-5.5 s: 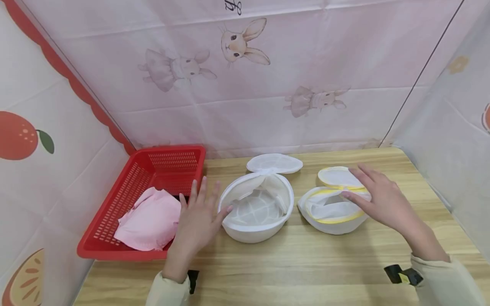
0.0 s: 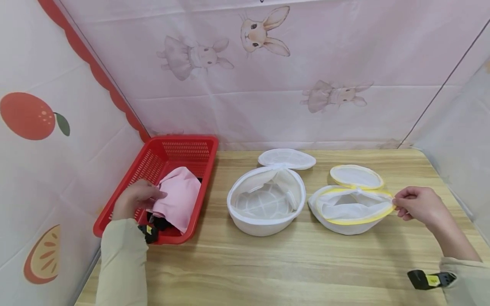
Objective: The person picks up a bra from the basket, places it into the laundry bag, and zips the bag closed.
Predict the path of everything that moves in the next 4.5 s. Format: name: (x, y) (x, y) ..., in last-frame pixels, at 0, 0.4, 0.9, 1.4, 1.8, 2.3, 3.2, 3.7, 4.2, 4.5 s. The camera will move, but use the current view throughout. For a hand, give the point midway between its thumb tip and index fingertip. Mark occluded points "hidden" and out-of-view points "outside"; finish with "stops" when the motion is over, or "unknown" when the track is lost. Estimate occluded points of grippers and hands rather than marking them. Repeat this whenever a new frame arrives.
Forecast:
pink bra: (178, 197) (179, 195) (179, 196) (179, 197) (180, 197) (181, 196) (183, 184) (188, 163) (209, 146) hidden
left hand: (164, 195) (169, 192) (167, 191) (169, 193) (169, 194) (170, 192) (170, 182) (171, 163) (191, 147) unknown

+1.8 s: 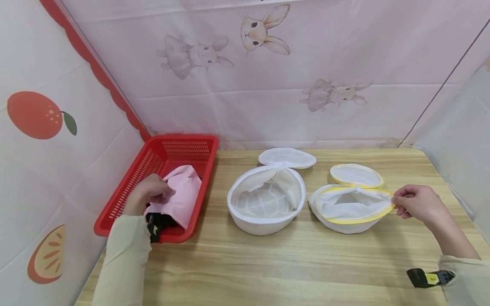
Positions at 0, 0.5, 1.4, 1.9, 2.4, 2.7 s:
pink bra: (180, 196) (181, 195) (183, 182) (189, 162) (209, 145) hidden
left hand: (170, 193) (170, 191) (170, 181) (171, 161) (191, 145) unknown

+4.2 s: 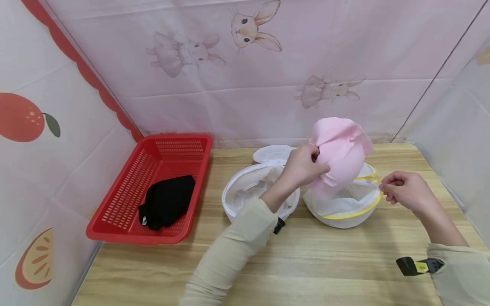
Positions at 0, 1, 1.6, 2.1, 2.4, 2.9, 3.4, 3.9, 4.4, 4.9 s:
pink bra: (339, 155) (345, 159) (350, 178) (353, 185) (353, 186) (351, 185) (344, 182) (337, 182) stops
left hand: (316, 165) (325, 175) (326, 188) (326, 194) (329, 193) (328, 190) (321, 192) (327, 197) (327, 199) (310, 187)
right hand: (376, 185) (374, 184) (376, 178) (376, 177) (372, 176) (371, 176) (362, 176) (353, 173) (356, 171) (366, 172)

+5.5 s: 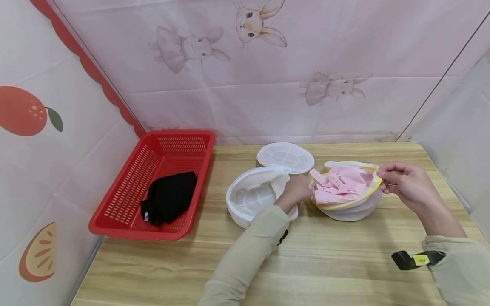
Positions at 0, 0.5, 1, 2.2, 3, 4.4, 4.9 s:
left hand: (304, 192) (307, 190) (310, 189) (315, 172) (315, 174) (317, 179) (316, 180)
right hand: (374, 172) (372, 170) (373, 171) (387, 168) (380, 168) (341, 194) (375, 171)

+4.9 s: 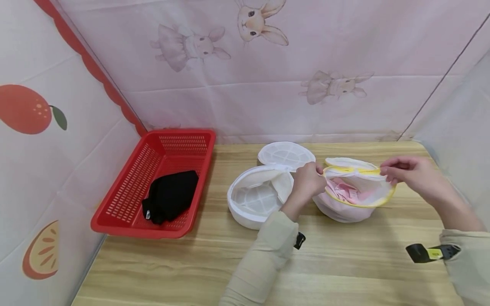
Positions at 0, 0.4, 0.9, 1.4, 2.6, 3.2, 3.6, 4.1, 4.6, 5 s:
left hand: (317, 179) (322, 180) (315, 179) (309, 168) (307, 167) (308, 167) (311, 168) (312, 170) (313, 169) (315, 161)
right hand: (376, 170) (385, 176) (384, 182) (382, 181) (378, 183) (393, 164) (397, 159) (393, 156) (392, 163) (387, 174)

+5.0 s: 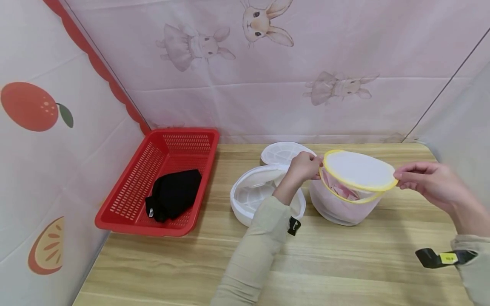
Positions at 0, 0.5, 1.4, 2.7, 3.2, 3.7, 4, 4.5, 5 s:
left hand: (318, 162) (319, 169) (314, 174) (315, 182) (312, 182) (312, 182) (312, 181) (312, 182) (309, 174)
right hand: (391, 176) (385, 187) (383, 177) (371, 180) (376, 197) (375, 195) (371, 193) (366, 189) (368, 183)

